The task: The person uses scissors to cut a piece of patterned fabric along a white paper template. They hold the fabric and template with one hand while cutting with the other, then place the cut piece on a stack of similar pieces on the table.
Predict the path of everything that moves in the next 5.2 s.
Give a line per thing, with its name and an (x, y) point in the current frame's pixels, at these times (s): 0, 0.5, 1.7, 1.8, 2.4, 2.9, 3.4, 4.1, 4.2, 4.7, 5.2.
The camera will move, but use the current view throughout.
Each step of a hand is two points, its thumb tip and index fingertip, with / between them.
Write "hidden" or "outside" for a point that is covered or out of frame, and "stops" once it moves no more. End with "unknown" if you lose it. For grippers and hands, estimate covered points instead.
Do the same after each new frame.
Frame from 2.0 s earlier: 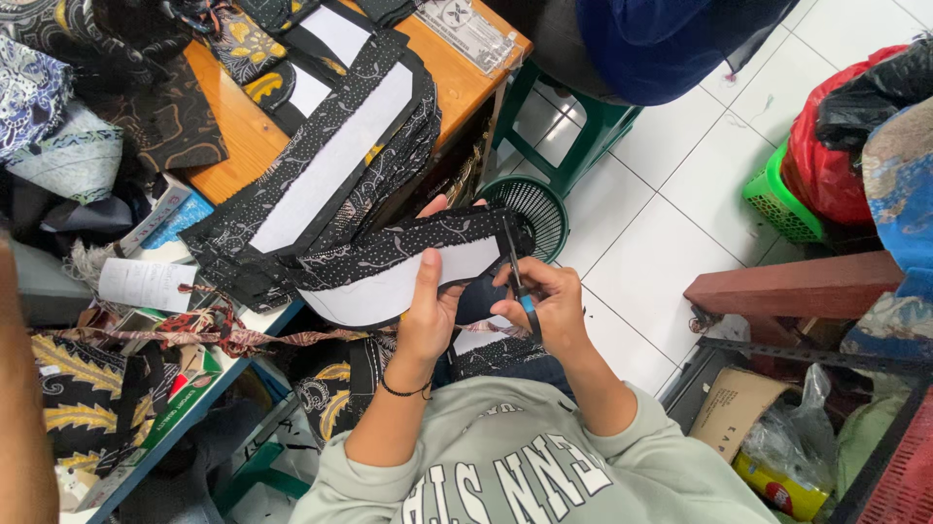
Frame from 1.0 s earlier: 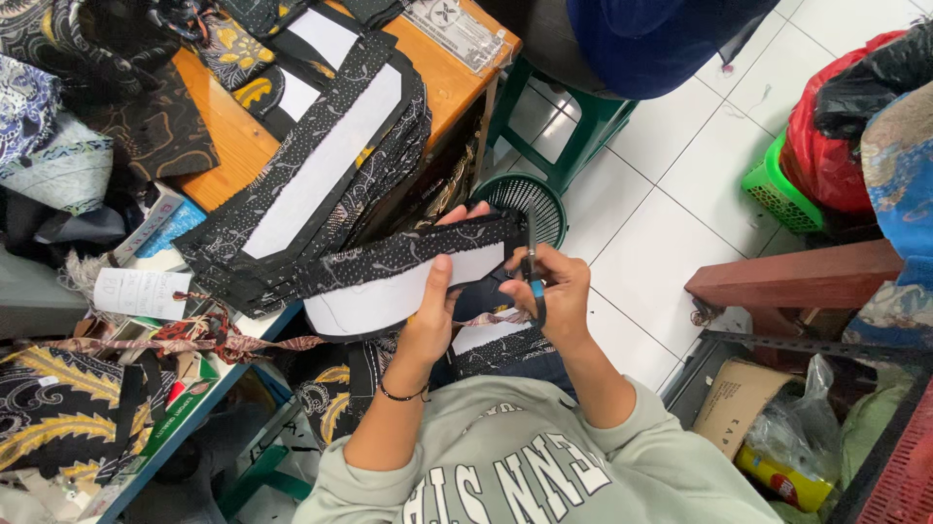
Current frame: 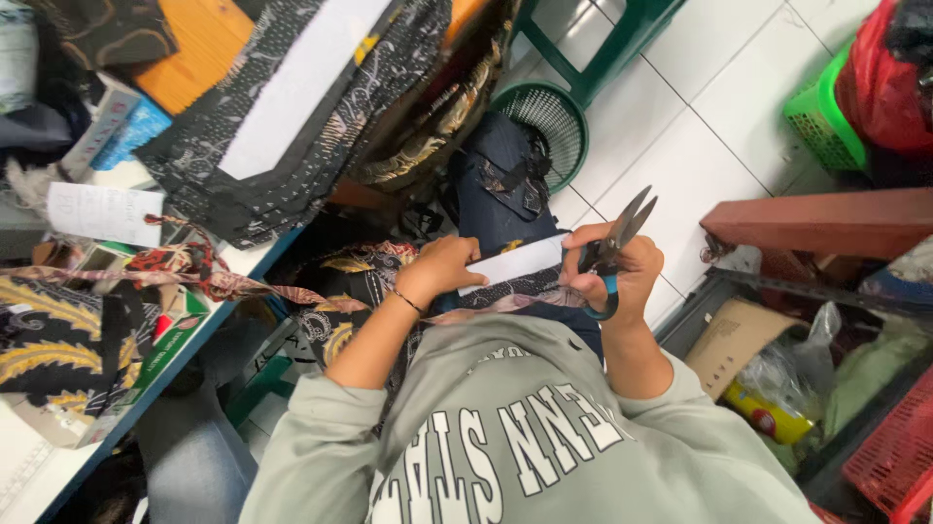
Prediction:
blue-handled scissors: (611, 249) (589, 250) (616, 198) (622, 200) (525, 266) (525, 252) (523, 251) (526, 236) (526, 237) (530, 231) (537, 227)
black patterned fabric piece with white template: (513, 272) (513, 303) stops
black patterned fabric piece with white template: (299, 87) (313, 47) (474, 165) (480, 176) (376, 184) (382, 197) (379, 200) (392, 202) (392, 204) (398, 206) (405, 206)
left hand: (485, 281)/(476, 254) (338, 34)/outside (461, 199)/(474, 165) (503, 233)/(502, 190) (370, 205)/(424, 160) (397, 217)/(446, 178) (399, 218)/(426, 180) (419, 215)/(453, 192) (420, 215)/(454, 192) (429, 216)/(457, 194) (443, 217)/(465, 196)
right hand: (577, 279)/(572, 240) (558, 275)/(556, 240) (553, 222)/(570, 175) (557, 222)/(575, 176) (496, 301)/(495, 252) (489, 279)/(495, 238) (487, 275)/(498, 240) (491, 266)/(505, 232) (490, 267)/(504, 230) (494, 259)/(508, 225) (501, 250)/(512, 217)

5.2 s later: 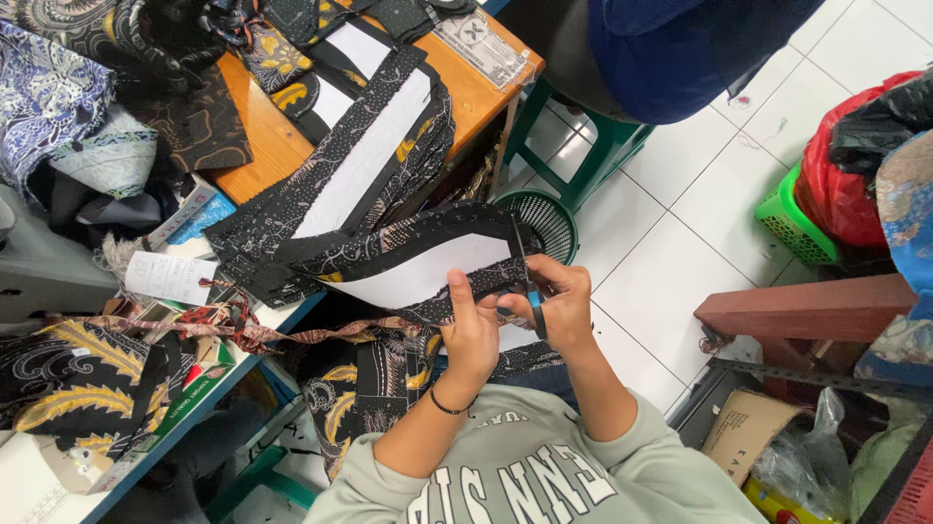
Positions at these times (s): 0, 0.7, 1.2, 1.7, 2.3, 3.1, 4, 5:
blue-handled scissors: (531, 285) (544, 278) (548, 294) stops
black patterned fabric piece with white template: (420, 265) (419, 264) (415, 229) (416, 229) (416, 231) (424, 238) (438, 218) (439, 219)
left hand: (452, 280)/(471, 263) (457, 273)/(485, 266) (464, 253)/(482, 251) (464, 259)/(478, 256) (464, 261)/(482, 264) (472, 268)/(488, 265) (470, 260)/(483, 240) (476, 267)/(488, 247)
right hand: (500, 304)/(510, 278) (509, 292)/(526, 268) (526, 323)/(532, 293) (526, 323)/(534, 296) (526, 320)/(539, 298) (525, 317)/(537, 291) (539, 334)/(537, 300) (531, 329)/(537, 295)

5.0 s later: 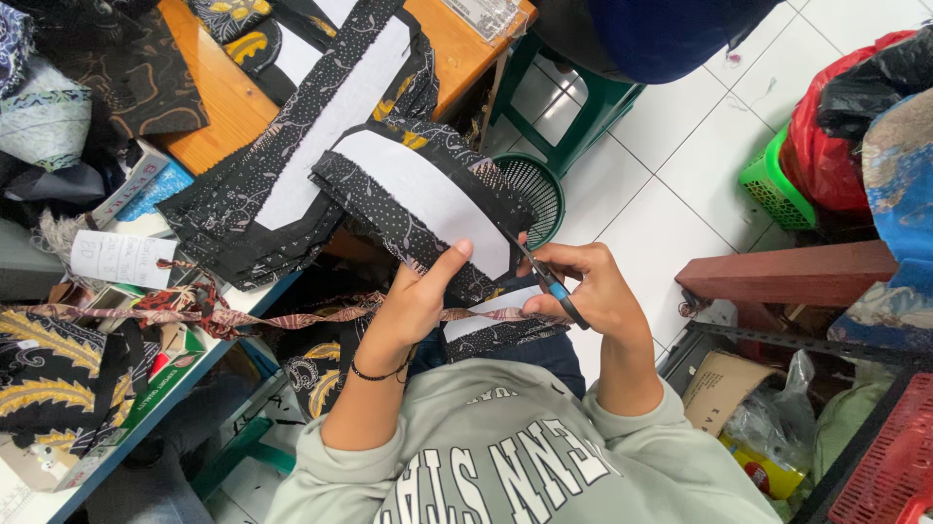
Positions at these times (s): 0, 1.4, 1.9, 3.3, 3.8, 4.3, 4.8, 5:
blue-handled scissors: (544, 275) (538, 274) (537, 272) (532, 266) (530, 266) stops
black patterned fabric piece with white template: (423, 194) (399, 187) (399, 187) (411, 186) (411, 190) (415, 189) (419, 190) (424, 192)
left hand: (464, 247)/(476, 224) (439, 232)/(437, 207) (442, 236)/(444, 215) (419, 223)/(427, 206) (427, 232)/(441, 220) (437, 240)/(452, 234) (442, 243)/(458, 239) (430, 238)/(444, 228)
right hand: (522, 311)/(527, 275) (520, 310)/(534, 270) (517, 308)/(530, 263) (507, 296)/(527, 260) (504, 295)/(523, 258) (498, 291)/(518, 252) stops

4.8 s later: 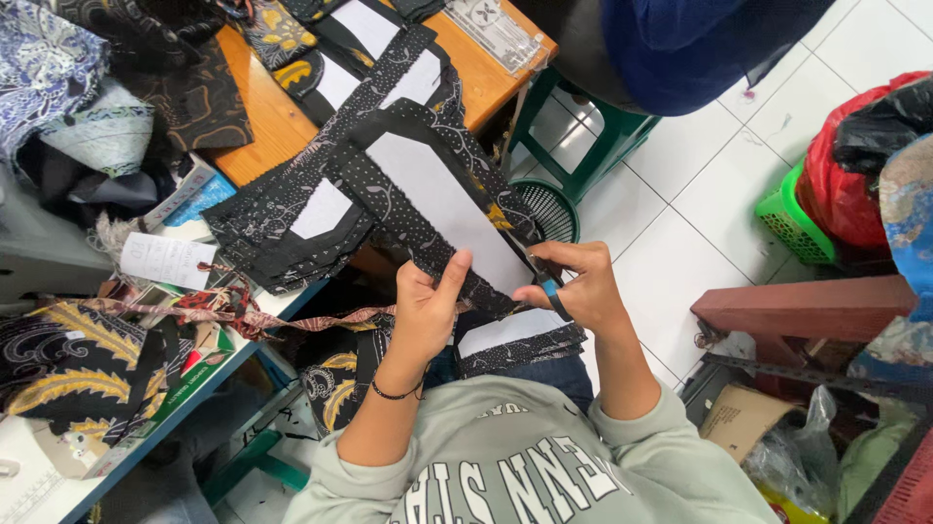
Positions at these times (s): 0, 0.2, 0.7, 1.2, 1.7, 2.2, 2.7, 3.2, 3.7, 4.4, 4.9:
black patterned fabric piece with white template: (445, 207) (449, 208) (445, 216) (447, 218) (451, 225) (455, 230) (465, 237) (470, 239) (476, 243) (480, 252) (483, 257)
left hand: (464, 256)/(478, 254) (453, 251)/(466, 243) (441, 239)/(454, 226) (446, 244)/(462, 236) (451, 250)/(467, 258) (458, 255)/(466, 282) (457, 243)/(468, 236) (464, 249)/(476, 256) (461, 237)/(468, 228) (471, 247)/(482, 254) (463, 245)/(479, 259)
right hand: (511, 299)/(532, 264) (512, 304)/(531, 270) (516, 313)/(528, 271) (514, 311)/(527, 266) (512, 311)/(525, 271) (508, 304)/(522, 268) (507, 306)/(516, 268) (505, 301)/(518, 264) stops

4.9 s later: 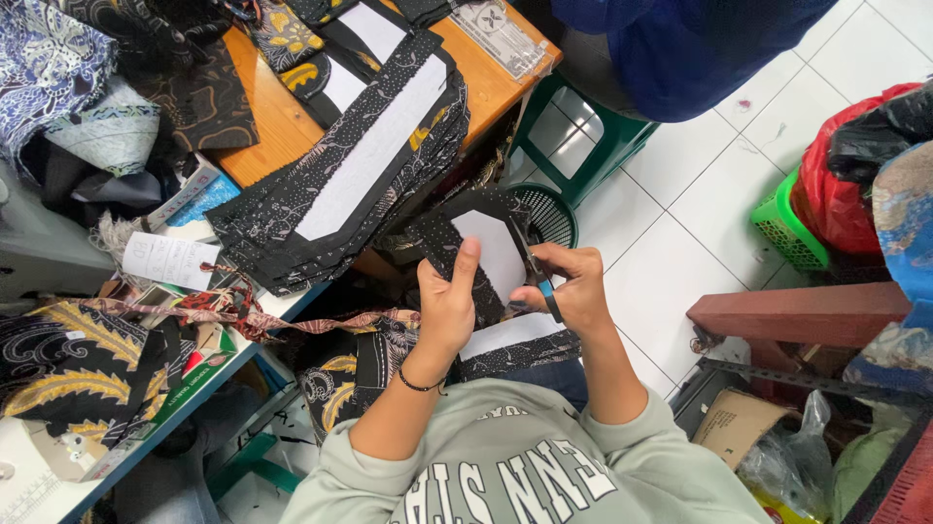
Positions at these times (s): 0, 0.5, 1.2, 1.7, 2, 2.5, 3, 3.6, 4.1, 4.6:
blue-handled scissors: (538, 274) (536, 272) (547, 266) (549, 279) (549, 280) (550, 280) (550, 279) (549, 278) (548, 273) (625, 233)
black patterned fabric piece with white template: (488, 258) (491, 263) (486, 261) (488, 264) (490, 267) (492, 269) (491, 270) (495, 270) (497, 271) (522, 278)
left hand: (469, 245)/(484, 259) (476, 252)/(491, 263) (473, 239)/(498, 223) (484, 240)/(511, 231) (485, 247)/(508, 247) (488, 251)/(506, 256) (487, 254)/(507, 252) (494, 257)/(507, 264) (496, 262)/(501, 278) (519, 284)/(516, 252)
right hand: (509, 296)/(518, 259) (506, 292)/(519, 262) (519, 290)/(527, 264) (534, 313)/(532, 283) (533, 313)/(534, 281) (533, 310)/(533, 280) (532, 312)/(535, 283) (525, 302)/(535, 277) (523, 293)/(538, 275) (575, 250)/(595, 219)

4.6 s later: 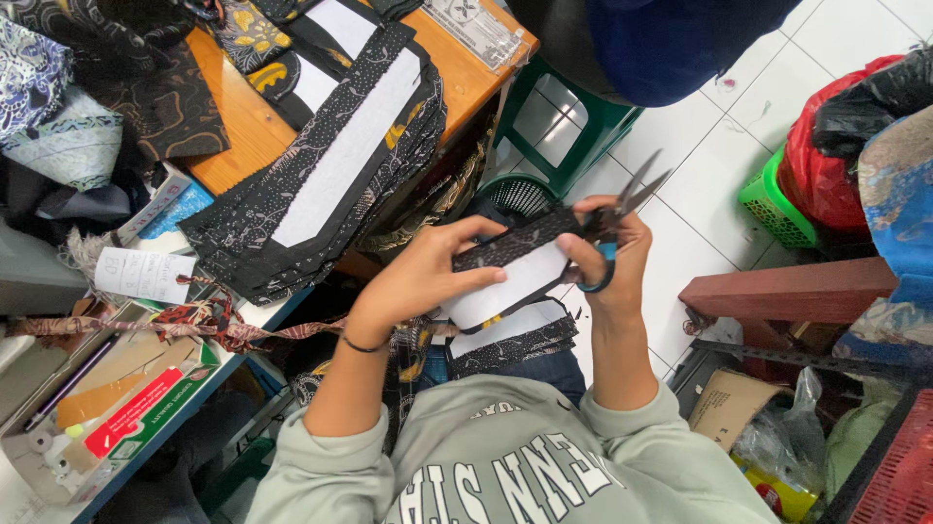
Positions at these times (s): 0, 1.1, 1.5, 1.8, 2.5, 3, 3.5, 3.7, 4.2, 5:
blue-handled scissors: (609, 221) (515, 285) (512, 288) (513, 281) (516, 270) (515, 269) (518, 265) (521, 260) (598, 291) (573, 314)
black patterned fabric piece with white template: (507, 272) (409, 261) (399, 264) (400, 269) (412, 273) (416, 273) (420, 279) (420, 279) (447, 207) (507, 325)
left hand: (504, 279)/(499, 246) (426, 241)/(458, 226) (413, 247)/(442, 230) (417, 251)/(450, 237) (432, 252)/(466, 240) (434, 257)/(474, 246) (443, 260)/(479, 249) (446, 263)/(480, 250) (498, 232)/(496, 207) (478, 325)/(469, 305)
right hand: (560, 241)/(579, 209) (488, 310)/(496, 279) (486, 316)/(492, 285) (487, 309)/(493, 277) (487, 294)/(495, 267) (485, 293)/(498, 268) (489, 288)/(504, 263) (490, 284)/(513, 261) (564, 323)/(564, 287) (546, 339)/(547, 309)

